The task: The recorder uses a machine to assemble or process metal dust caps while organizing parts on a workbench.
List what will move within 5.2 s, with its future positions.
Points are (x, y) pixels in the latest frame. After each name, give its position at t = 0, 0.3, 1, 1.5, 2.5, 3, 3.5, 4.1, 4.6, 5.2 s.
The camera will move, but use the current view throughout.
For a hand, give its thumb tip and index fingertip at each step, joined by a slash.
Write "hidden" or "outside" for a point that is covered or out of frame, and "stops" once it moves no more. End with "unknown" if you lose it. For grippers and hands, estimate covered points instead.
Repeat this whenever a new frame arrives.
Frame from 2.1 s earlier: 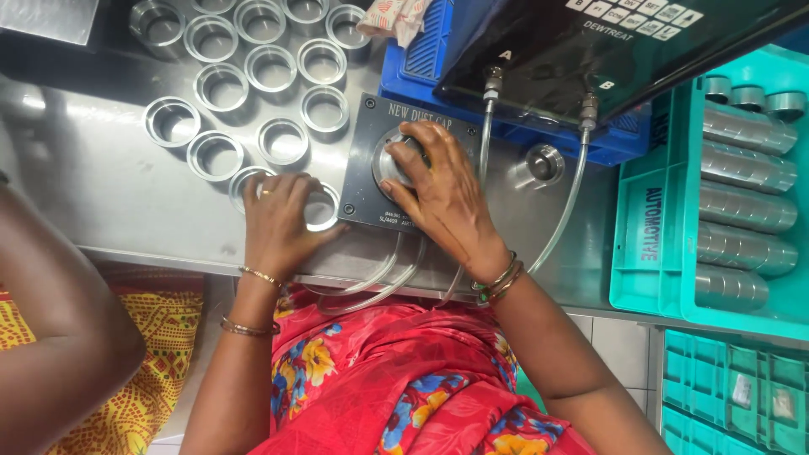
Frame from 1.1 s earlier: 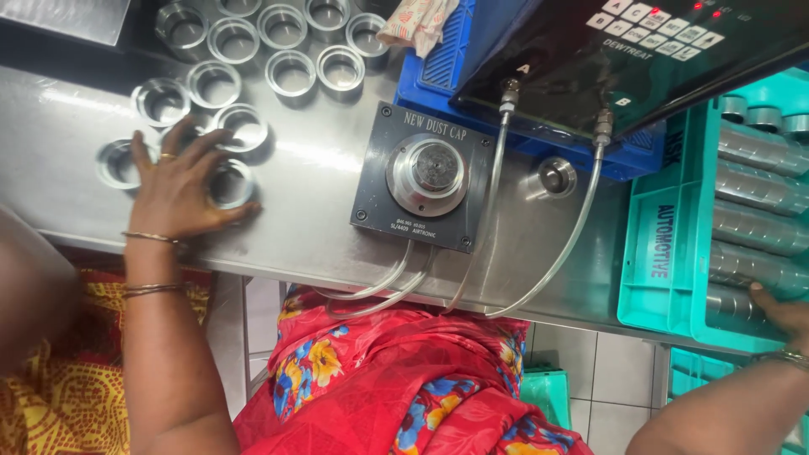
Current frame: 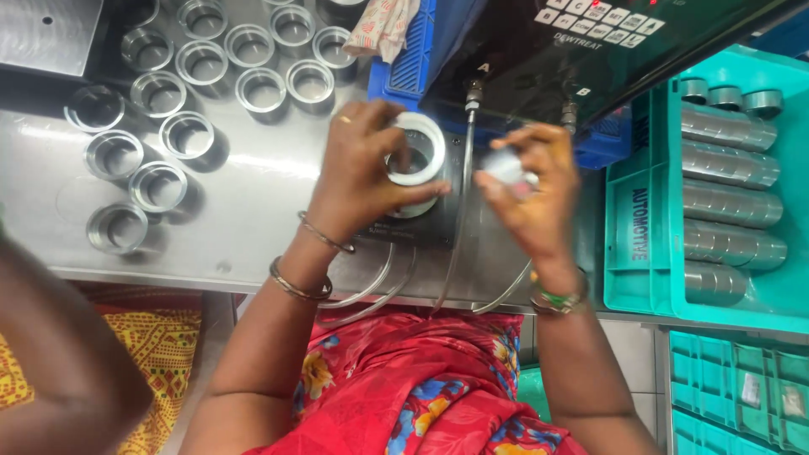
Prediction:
metal dust cap: (412, 149) (266, 149) (165, 173) (199, 139) stops
metal dust cap: (508, 172) (388, 162) (401, 168) (414, 174) (242, 156) (267, 108) stops
metal dust cap: hidden hidden hidden (745, 267) (414, 150) (414, 150) (414, 150) (410, 168) (297, 132) (249, 182)
metal dust cap: hidden hidden hidden hidden hidden hidden hidden (652, 217) (407, 151) (410, 160)
orange-printed paper packets: (383, 28) (383, 28) (383, 28) (383, 28) (383, 28) (397, 1) (425, 2) (439, 7) stops
left hand: (436, 192)/(402, 153) (306, 161)/(258, 156) (250, 159)/(213, 143) (430, 218)/(429, 153) (276, 180)/(236, 167) (380, 41)/outside (423, 59)/(416, 30) (424, 209)/(419, 139) (338, 154)/(291, 134) (285, 196)/(239, 171)
right hand: (478, 177)/(502, 157) (361, 177)/(385, 158) (705, 261)/(729, 288) (784, 266)/(779, 265) (692, 172)/(708, 172) (697, 256)/(725, 282) (698, 249)/(742, 260) (668, 202)/(679, 183) (379, 169)/(407, 133) (702, 232)/(727, 231)

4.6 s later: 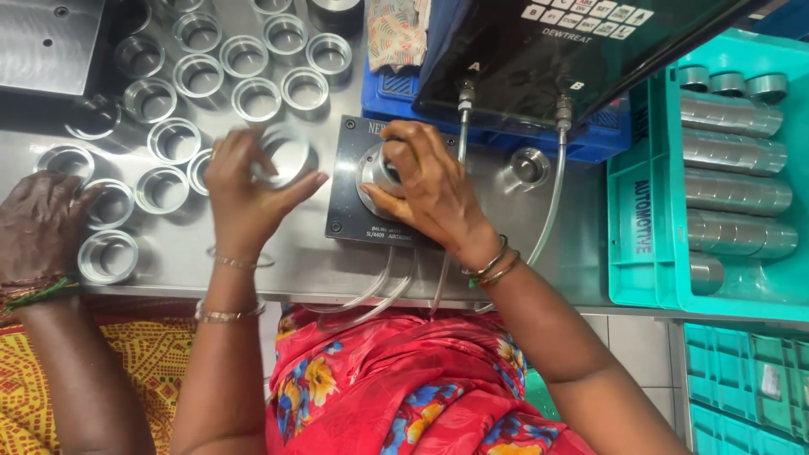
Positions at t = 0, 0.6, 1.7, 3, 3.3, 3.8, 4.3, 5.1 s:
metal dust cap: (283, 157) (245, 204) (61, 227) stops
metal dust cap: (399, 164) (403, 173) (367, 153) (117, 212) stops
metal dust cap: hidden hidden (440, 175) (396, 185) (390, 193) (269, 158) (248, 193) (152, 179)
metal dust cap: hidden hidden hidden (719, 254) (661, 212) (384, 177) (390, 177) (397, 185)
left hand: (326, 175)/(278, 158) (280, 216)/(234, 194) (407, 189)/(349, 177) (394, 226)/(365, 156) (416, 230)/(393, 161) (321, 171)/(265, 174) (287, 201)/(257, 191) (417, 222)/(400, 156)
right hand: (366, 188)/(390, 153) (710, 232)/(737, 230) (411, 196)/(444, 162) (708, 234)/(713, 256) (692, 206)/(685, 195) (352, 198)/(371, 166) (678, 176)/(697, 176) (727, 246)/(723, 256)

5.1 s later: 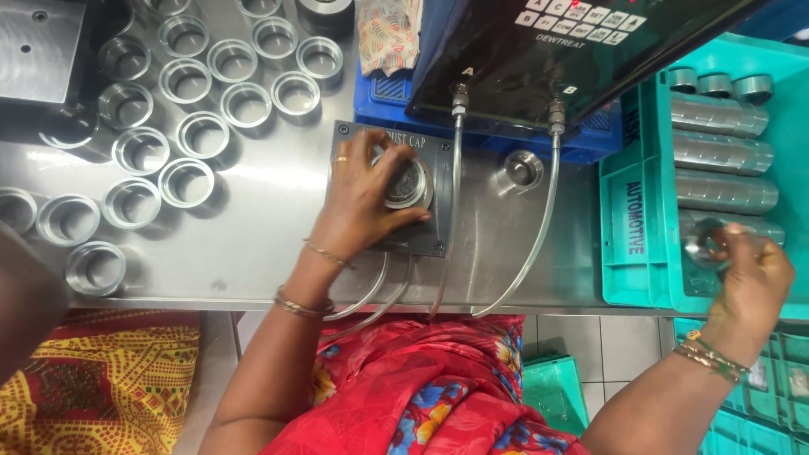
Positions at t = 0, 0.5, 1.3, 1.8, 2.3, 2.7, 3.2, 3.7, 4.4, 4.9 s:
metal dust cap: (402, 179) (401, 188) (275, 180) (214, 165) (235, 180) stops
metal dust cap: (712, 243) (643, 207) (411, 174) (411, 174) (411, 174) (419, 167) (254, 215) (156, 232) (173, 230) (173, 230)
metal dust cap: hidden hidden hidden hidden (760, 257) (588, 182) (396, 174) (378, 188) (378, 188) (406, 161)
metal dust cap: hidden hidden hidden hidden hidden hidden hidden hidden (750, 229) (536, 167)
left hand: (423, 218)/(407, 151) (413, 229)/(410, 155) (306, 193)/(267, 186) (290, 149)/(255, 134) (397, 227)/(375, 151) (432, 199)/(396, 170) (289, 225)/(247, 235) (199, 228)/(162, 224) (381, 231)/(354, 169) (437, 196)/(409, 148)
right hand: (720, 244)/(716, 254) (662, 195)/(670, 172) (393, 214)/(418, 148) (665, 264)/(676, 270) (805, 254)/(782, 248) (565, 189)/(593, 154) (372, 210)/(384, 164) (757, 212)/(780, 211) (771, 225)/(775, 232) (515, 185)/(545, 152)

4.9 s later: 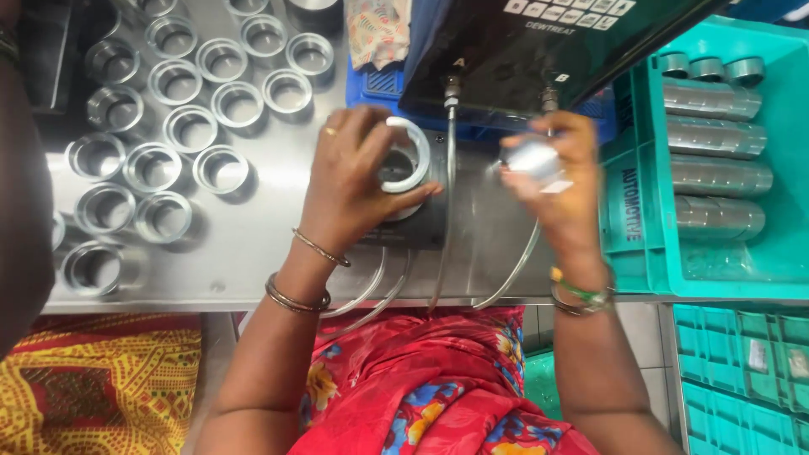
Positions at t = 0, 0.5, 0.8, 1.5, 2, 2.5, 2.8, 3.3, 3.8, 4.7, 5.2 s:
metal dust cap: (399, 155) (271, 206) (252, 199) (189, 197) (189, 197) (189, 197) (189, 197) (189, 197) (189, 197) (189, 197) (138, 173)
metal dust cap: (532, 163) (385, 175) (400, 172) (400, 181) (396, 181) (255, 158) (255, 168) (210, 154) stops
metal dust cap: hidden hidden hidden (769, 245) (666, 216) (379, 169) (396, 170) (381, 180) (387, 184) (234, 224) (197, 206)
metal dust cap: hidden hidden hidden hidden hidden hidden hidden hidden (733, 207) (374, 176) (374, 176)
left hand: (430, 189)/(400, 140) (305, 209)/(267, 186) (287, 204)/(256, 172) (426, 212)/(397, 144) (421, 217)/(405, 149) (298, 166)/(250, 166) (295, 183)/(265, 168) (410, 213)/(376, 143) (412, 222)/(397, 151) (279, 239)/(242, 217) (241, 213)/(221, 184)
right hand: (508, 177)/(539, 145) (361, 213)/(372, 166) (698, 144)/(724, 149) (766, 229)/(755, 234) (699, 208)/(694, 195) (346, 191)/(368, 167) (598, 145)/(622, 141) (718, 200)/(726, 226) (784, 205)/(756, 214) (493, 144)/(534, 110) (742, 217)/(741, 235)

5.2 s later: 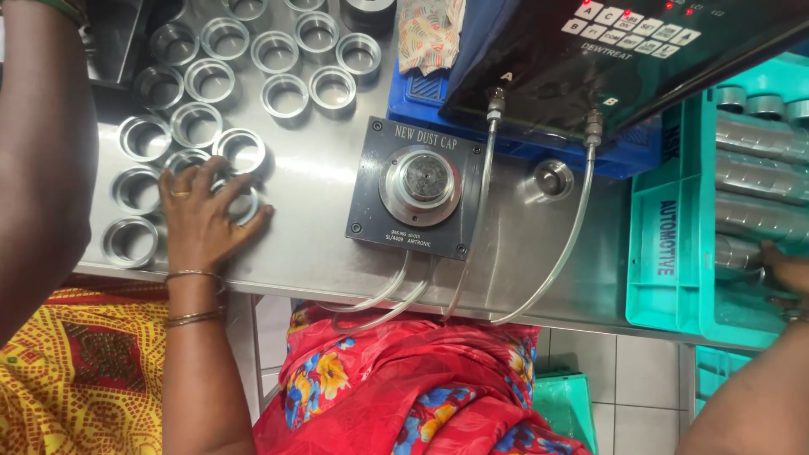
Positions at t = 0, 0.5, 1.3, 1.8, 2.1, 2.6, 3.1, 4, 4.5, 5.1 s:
metal dust cap: (187, 168) (134, 168) hidden hidden hidden hidden hidden hidden hidden hidden
metal dust cap: (235, 202) (169, 191) stops
metal dust cap: (425, 178) (425, 178) (385, 143) (265, 183) (179, 194) stops
metal dust cap: hidden hidden (441, 176) (428, 176) (428, 176) (428, 176) (415, 165) (272, 161) (236, 146) (236, 146)
metal dust cap: hidden hidden hidden hidden hidden (766, 264) (569, 174) (418, 167) (423, 182) (413, 182)
left hand: (269, 212)/(252, 183) (395, 212)/(370, 168) (411, 181)/(359, 168) (292, 199)/(255, 187) (353, 176)/(320, 144) (426, 224)/(408, 143) (436, 208)/(399, 174) (300, 177)/(267, 167) (445, 212)/(416, 156) (434, 222)/(412, 155)

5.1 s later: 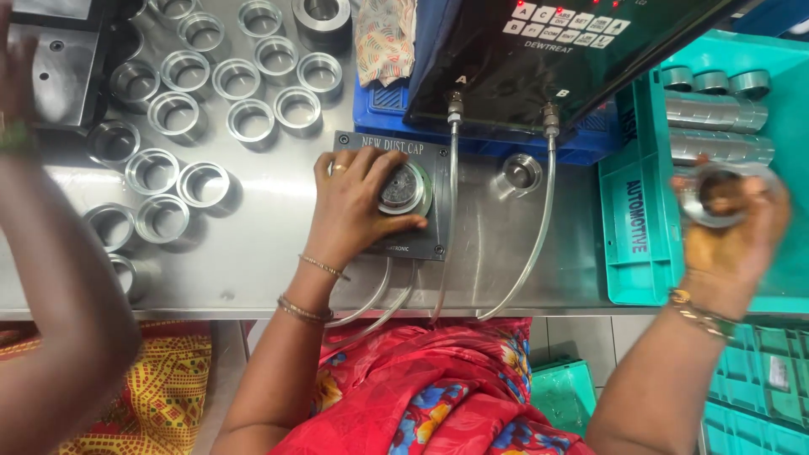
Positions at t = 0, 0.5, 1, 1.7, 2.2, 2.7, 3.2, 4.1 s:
metal dust cap: (399, 188) (280, 144) (246, 191) (231, 171) stops
metal dust cap: (718, 195) (386, 180) (398, 181) (398, 181) (395, 166) (251, 219) (215, 216) (215, 216)
metal dust cap: hidden hidden hidden (728, 223) (497, 173) (394, 175) (394, 175) (407, 187)
left hand: (425, 226)/(399, 159) (337, 167)/(285, 169) (285, 202)/(248, 187) (403, 225)/(377, 155) (416, 208)/(382, 166) (286, 228)/(242, 232) (447, 211)/(425, 151) (432, 235)/(409, 153)
right hand: (739, 184)/(738, 177) (366, 205)/(376, 168) (691, 140)/(708, 137) (724, 215)/(727, 221) (474, 189)/(499, 161) (428, 183)/(458, 132) (680, 230)/(687, 232) (791, 228)/(780, 223)

